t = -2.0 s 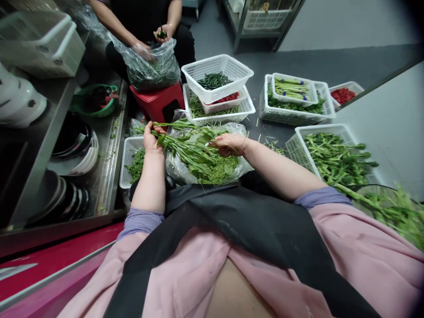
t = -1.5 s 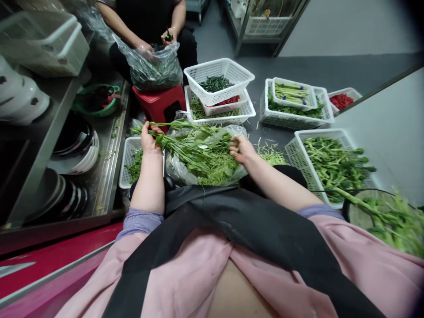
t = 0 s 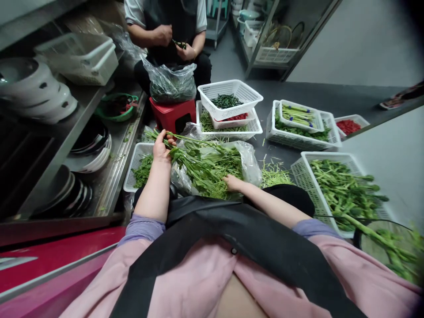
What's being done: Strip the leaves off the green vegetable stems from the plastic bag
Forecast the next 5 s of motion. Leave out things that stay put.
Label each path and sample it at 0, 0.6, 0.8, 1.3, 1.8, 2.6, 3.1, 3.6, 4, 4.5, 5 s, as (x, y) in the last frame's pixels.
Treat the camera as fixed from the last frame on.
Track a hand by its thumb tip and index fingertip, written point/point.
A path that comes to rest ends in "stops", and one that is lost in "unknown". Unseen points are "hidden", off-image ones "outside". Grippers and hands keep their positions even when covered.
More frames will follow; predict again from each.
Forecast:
bunch of green vegetable stems: (182, 155) (185, 155) (185, 152) (190, 155) (193, 155) (197, 159) (203, 158) (197, 160) (184, 157) (189, 157) (190, 158)
left hand: (165, 126)/(165, 133) (178, 127)/(179, 134) (179, 128)/(179, 134) (187, 130)/(185, 136) (197, 135)/(195, 140) (206, 141)/(200, 144) (212, 145)/(206, 149) (206, 142)/(202, 144) (175, 129)/(175, 136) (181, 130)/(180, 137) (196, 139)/(191, 141)
right hand: (226, 184)/(221, 180) (218, 157)/(214, 159) (217, 157)/(215, 163) (237, 143)/(239, 148) (215, 158)/(215, 162) (207, 151)/(206, 154) (219, 148)/(221, 150) (212, 159)/(210, 160) (230, 168)/(227, 165) (206, 171)/(205, 170) (224, 153)/(231, 151)

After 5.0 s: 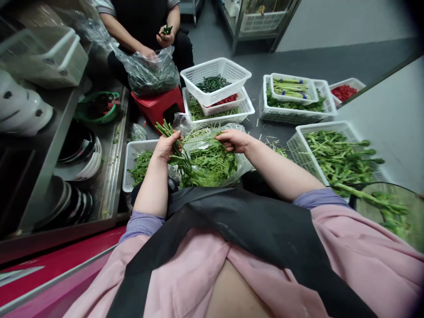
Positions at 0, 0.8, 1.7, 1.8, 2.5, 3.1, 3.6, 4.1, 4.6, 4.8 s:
bunch of green vegetable stems: (179, 152) (174, 154) (167, 153) (168, 154) (172, 156) (179, 156) (180, 158) (179, 156) (181, 156) (184, 157)
left hand: (182, 131)/(178, 134) (168, 125)/(168, 129) (150, 124)/(153, 129) (151, 125)/(153, 129) (168, 129)/(168, 132) (182, 133)/(180, 135) (183, 137)/(185, 135) (182, 133)/(185, 131) (185, 132)/(183, 136) (191, 136)/(188, 138)
right hand: (213, 141)/(220, 138) (219, 154)/(221, 153) (225, 162)/(226, 161) (224, 168)/(223, 163) (213, 145)/(217, 146) (199, 150)/(201, 152) (210, 146)/(213, 148) (222, 144)/(223, 147) unknown

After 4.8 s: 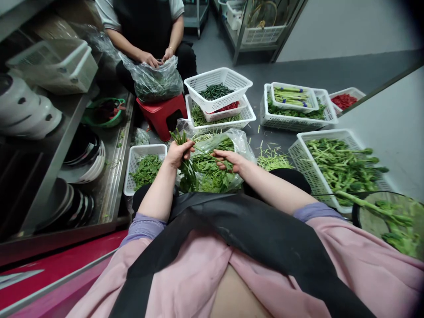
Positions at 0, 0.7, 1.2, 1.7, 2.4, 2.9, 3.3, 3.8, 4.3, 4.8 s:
bunch of green vegetable stems: (186, 163) (186, 166) (181, 162) (183, 158) (178, 157) (171, 156) (171, 155) (165, 154) (169, 155) (175, 157)
left hand: (193, 142)/(190, 144) (200, 146)/(197, 148) (178, 129)/(182, 139) (171, 126)/(174, 140) (168, 125)/(170, 134) (155, 126)/(156, 134) (153, 126)/(155, 135) (138, 126)/(143, 136) (147, 130)/(152, 135) (160, 129)/(164, 135)
right hand: (213, 151)/(216, 155) (229, 148)/(232, 149) (217, 174)/(214, 173) (199, 168)/(199, 166) (209, 171)/(210, 166) (223, 162)/(221, 161) (223, 156)/(228, 158) (227, 167)/(227, 166) unknown

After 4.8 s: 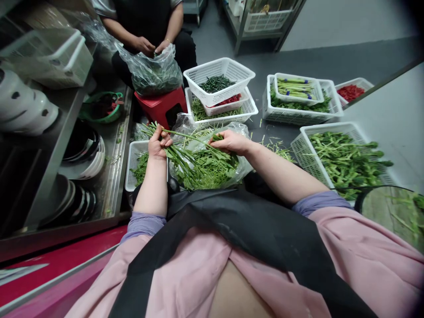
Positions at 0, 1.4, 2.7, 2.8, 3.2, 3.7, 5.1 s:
bunch of green vegetable stems: (174, 152) (181, 154) (190, 160) (196, 160) (193, 161) (190, 161) (183, 161)
handful of green leaves: hidden (231, 156) (226, 165) (221, 165) (225, 170) (240, 174) (236, 167)
left hand: (159, 123)/(162, 129) (173, 123)/(170, 131) (198, 139)/(194, 141) (205, 143)/(201, 147) (201, 139)/(199, 144) (200, 140)/(196, 143) (184, 137)/(183, 138)
right hand: (209, 147)/(209, 146) (223, 149)/(224, 150) (211, 145)/(213, 148) (203, 149)/(204, 152) (208, 154)/(210, 157) (231, 152)/(237, 155) (220, 152)/(218, 154)

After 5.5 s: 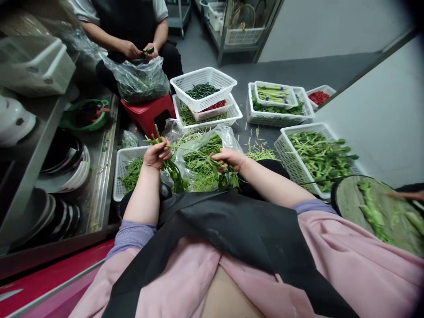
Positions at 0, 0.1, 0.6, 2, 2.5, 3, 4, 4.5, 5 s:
bunch of green vegetable stems: (169, 164) (170, 164) (169, 164) (176, 165) (179, 167) (177, 165) (189, 162) hidden hidden
handful of green leaves: (227, 173) (228, 175) (232, 176) (222, 162) (218, 175) (226, 177) (216, 174) (232, 139) (126, 170)
left hand: (168, 142)/(165, 144) (166, 143)/(163, 145) (167, 141)/(163, 145) (180, 149)/(177, 147) (190, 153)/(189, 151) (183, 143)/(186, 141) (200, 155)/(198, 159) (206, 164)/(203, 162) (199, 170)/(196, 175)

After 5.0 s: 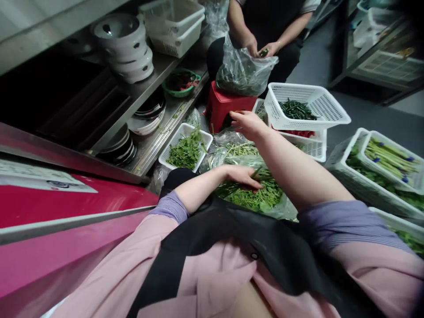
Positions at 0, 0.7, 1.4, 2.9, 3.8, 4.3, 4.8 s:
bunch of green vegetable stems: (245, 184) (253, 166) (235, 156) (233, 149) (230, 148) (229, 148) (226, 148)
left hand: (267, 193)/(255, 192) (271, 142)/(260, 150) (244, 114)/(240, 128) (234, 110)/(231, 124) (226, 109)/(228, 122) (226, 110)/(229, 122) (218, 113)/(219, 122)
right hand: (231, 110)/(232, 113) (281, 186)/(278, 182) (286, 184)/(280, 184) (279, 177)/(274, 180) (270, 183)/(264, 169) (274, 172)/(268, 176) (262, 191)/(258, 183)

